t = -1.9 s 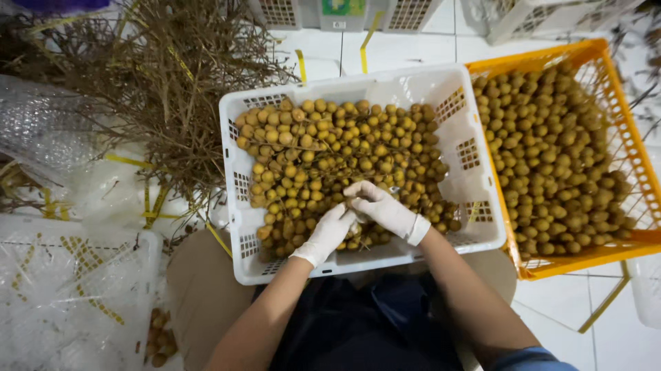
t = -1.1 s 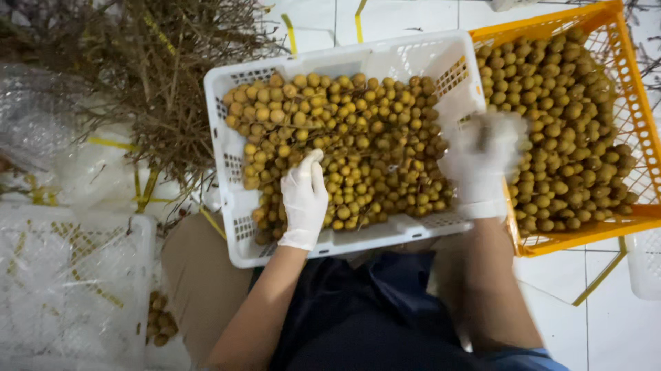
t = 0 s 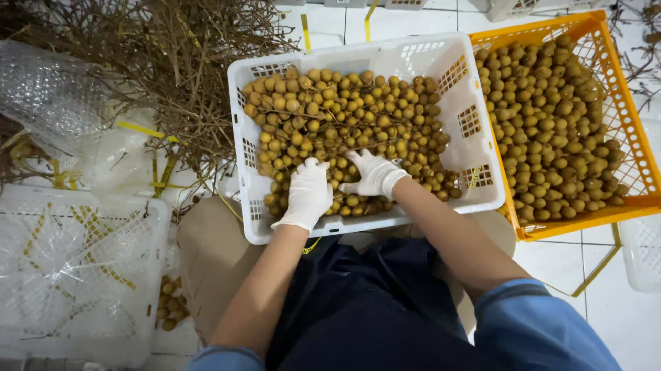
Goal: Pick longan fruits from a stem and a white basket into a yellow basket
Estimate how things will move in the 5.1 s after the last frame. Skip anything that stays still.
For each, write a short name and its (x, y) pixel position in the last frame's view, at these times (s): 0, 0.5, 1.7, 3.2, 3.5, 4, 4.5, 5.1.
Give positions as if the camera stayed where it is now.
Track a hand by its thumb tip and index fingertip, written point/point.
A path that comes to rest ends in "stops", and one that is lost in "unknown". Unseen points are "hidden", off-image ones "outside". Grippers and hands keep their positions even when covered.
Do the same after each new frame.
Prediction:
handful of longans: hidden (347, 172) (412, 164) (368, 183) (366, 184) (365, 185) (418, 148) hidden
left hand: (329, 189)/(327, 169) (325, 183)/(323, 175) (334, 174)/(331, 161) (354, 182)/(348, 182) (358, 185)/(352, 183) (359, 183)/(354, 182) (346, 170)/(348, 175) (338, 170)/(340, 177)
right hand: (339, 189)/(348, 158) (335, 185)/(336, 166) (430, 131)/(403, 132) (360, 189)/(350, 177) (357, 190)/(350, 180) (355, 192)/(348, 179) (409, 142)/(403, 127) (614, 121)/(609, 120)

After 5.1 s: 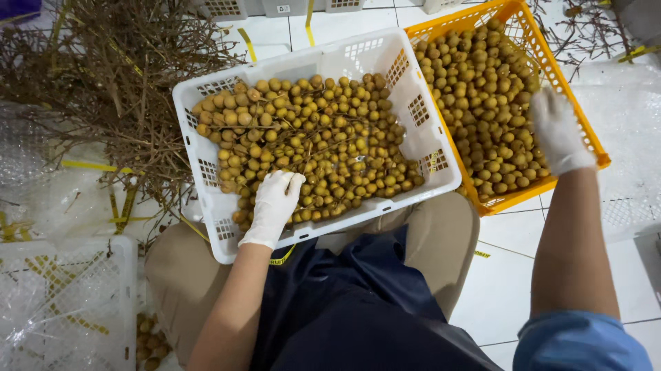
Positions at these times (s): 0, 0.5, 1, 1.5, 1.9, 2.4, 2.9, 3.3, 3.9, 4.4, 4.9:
left hand: (298, 176)/(301, 182) (300, 179)/(304, 180) (301, 178)/(302, 179) (302, 183)/(301, 183) (305, 185)/(302, 187) (305, 184)/(303, 188) (307, 189)/(304, 194) (308, 188)/(305, 191) (306, 182)/(308, 187) (305, 190)/(307, 193) (296, 183)/(295, 183)
right hand: (535, 91)/(533, 91) (461, 95)/(500, 81) (433, 56)/(463, 30) (491, 84)/(511, 67) (505, 136)/(522, 124) (488, 157)/(503, 152) (462, 157)/(472, 126) (447, 104)/(462, 80) (447, 63)/(476, 32) (445, 80)/(472, 56) (484, 93)/(479, 76)

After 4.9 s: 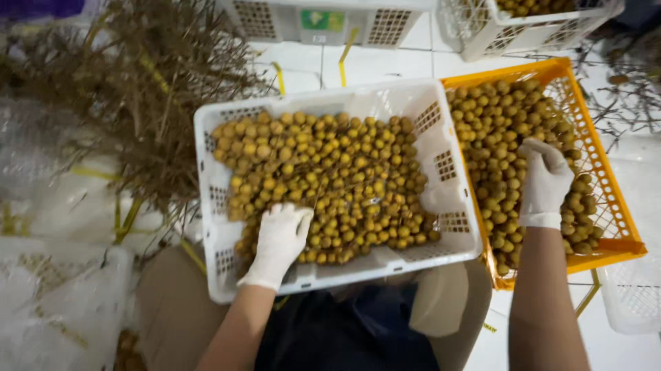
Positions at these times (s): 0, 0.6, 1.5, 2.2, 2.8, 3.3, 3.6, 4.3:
short longan twig: hidden hidden hidden (321, 216) (318, 220) (143, 177) hidden hidden
left hand: (310, 214)/(309, 213) (157, 131)/(100, 83) (329, 189)/(331, 186) (324, 221)/(322, 216) (326, 223)/(324, 220) (148, 183)/(168, 177) (163, 135)/(184, 131) (302, 204)/(308, 203)
right hand: (525, 154)/(521, 136) (371, 225)/(377, 215) (364, 217)/(376, 211) (329, 226)/(334, 207) (336, 214)/(339, 205) (480, 164)/(487, 164) (535, 176)/(541, 171) (364, 204)/(361, 197)

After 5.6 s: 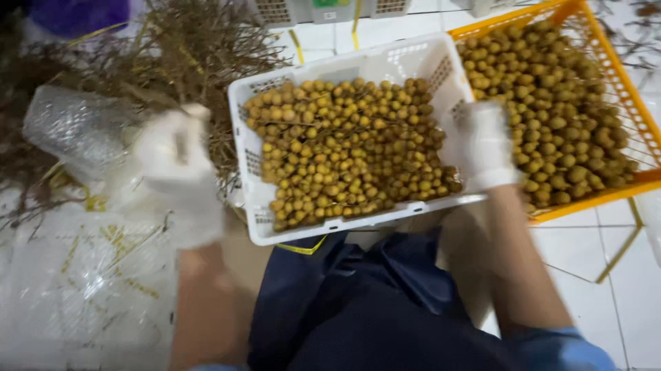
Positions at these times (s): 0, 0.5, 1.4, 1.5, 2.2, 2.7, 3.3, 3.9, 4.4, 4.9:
handful of longans: hidden hidden hidden hidden (373, 164) (384, 177) hidden hidden hidden hidden
left hand: (198, 115)/(206, 111) (281, 141)/(280, 122) (341, 189)/(334, 177) (337, 188)/(332, 176) (338, 184)/(340, 166) (357, 176)/(359, 154) (342, 165)/(354, 159) (346, 169)/(345, 169) (343, 165)/(345, 163) (151, 106)/(125, 92)
right hand: (456, 134)/(456, 134) (459, 127)/(459, 112) (355, 198)/(361, 151) (359, 203)/(360, 162) (365, 155)/(354, 134) (377, 159)/(360, 156) (517, 107)/(523, 102) (344, 183)/(351, 168) (355, 175)/(370, 166) (569, 111)/(593, 97)

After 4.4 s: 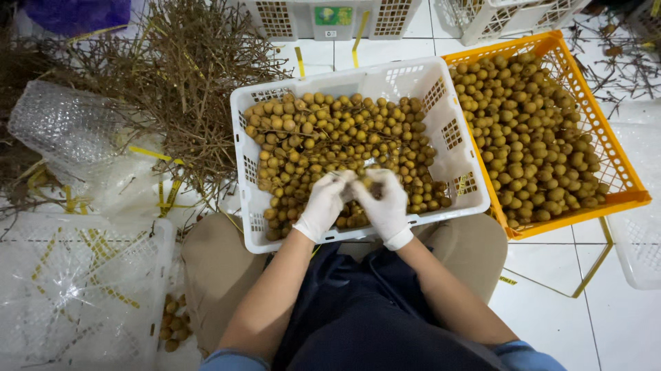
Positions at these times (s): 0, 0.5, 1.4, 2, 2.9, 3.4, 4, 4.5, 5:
handful of longans: hidden hidden hidden (392, 165) (417, 158) hidden hidden hidden hidden
left hand: (343, 173)/(346, 172) (159, 104)/(134, 89) (314, 177)/(316, 174) (340, 181)/(341, 156) (338, 182)/(337, 161) (337, 177)/(332, 156) (316, 183)/(327, 164) (317, 184)/(313, 182) (305, 181)/(309, 172)
right hand: (357, 183)/(371, 175) (558, 131)/(580, 120) (347, 203)/(340, 182) (393, 154)/(385, 146) (427, 135)/(406, 138) (614, 98)/(589, 83) (337, 231)/(338, 176) (340, 213)/(339, 193) (363, 152)/(347, 154)

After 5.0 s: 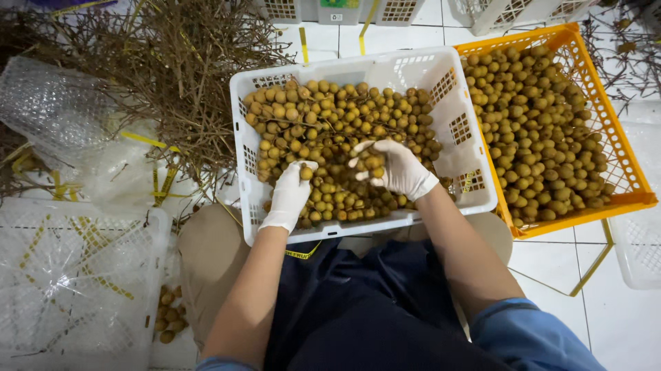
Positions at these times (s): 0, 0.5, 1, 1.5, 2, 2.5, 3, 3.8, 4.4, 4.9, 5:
handful of longans: (371, 163) (382, 149) (561, 137) hidden hidden hidden hidden hidden hidden hidden hidden
single longan: (306, 173) (310, 172) (315, 176) (311, 168) (288, 164) hidden hidden hidden hidden hidden hidden
handful of longans: hidden hidden hidden hidden hidden hidden (336, 180) (349, 156) (557, 123) hidden hidden
left hand: (309, 173)/(312, 164) (314, 171)/(317, 163) (312, 177)/(311, 170) (311, 166)/(318, 157) (299, 156)/(297, 148) (292, 166)/(302, 148) (319, 191)/(320, 179) (321, 183)/(321, 182) (317, 168)/(320, 162) (303, 166)/(297, 149) (287, 159)/(278, 139)
right hand: (373, 145)/(355, 146) (401, 126)/(374, 129) (574, 114)/(565, 110) (553, 101)/(544, 94) (314, 215)/(312, 167) (320, 218)/(321, 182) (327, 178)/(321, 161) (357, 125)/(338, 135) (592, 93)/(575, 101) (363, 180)/(362, 166) (351, 195)/(349, 177)

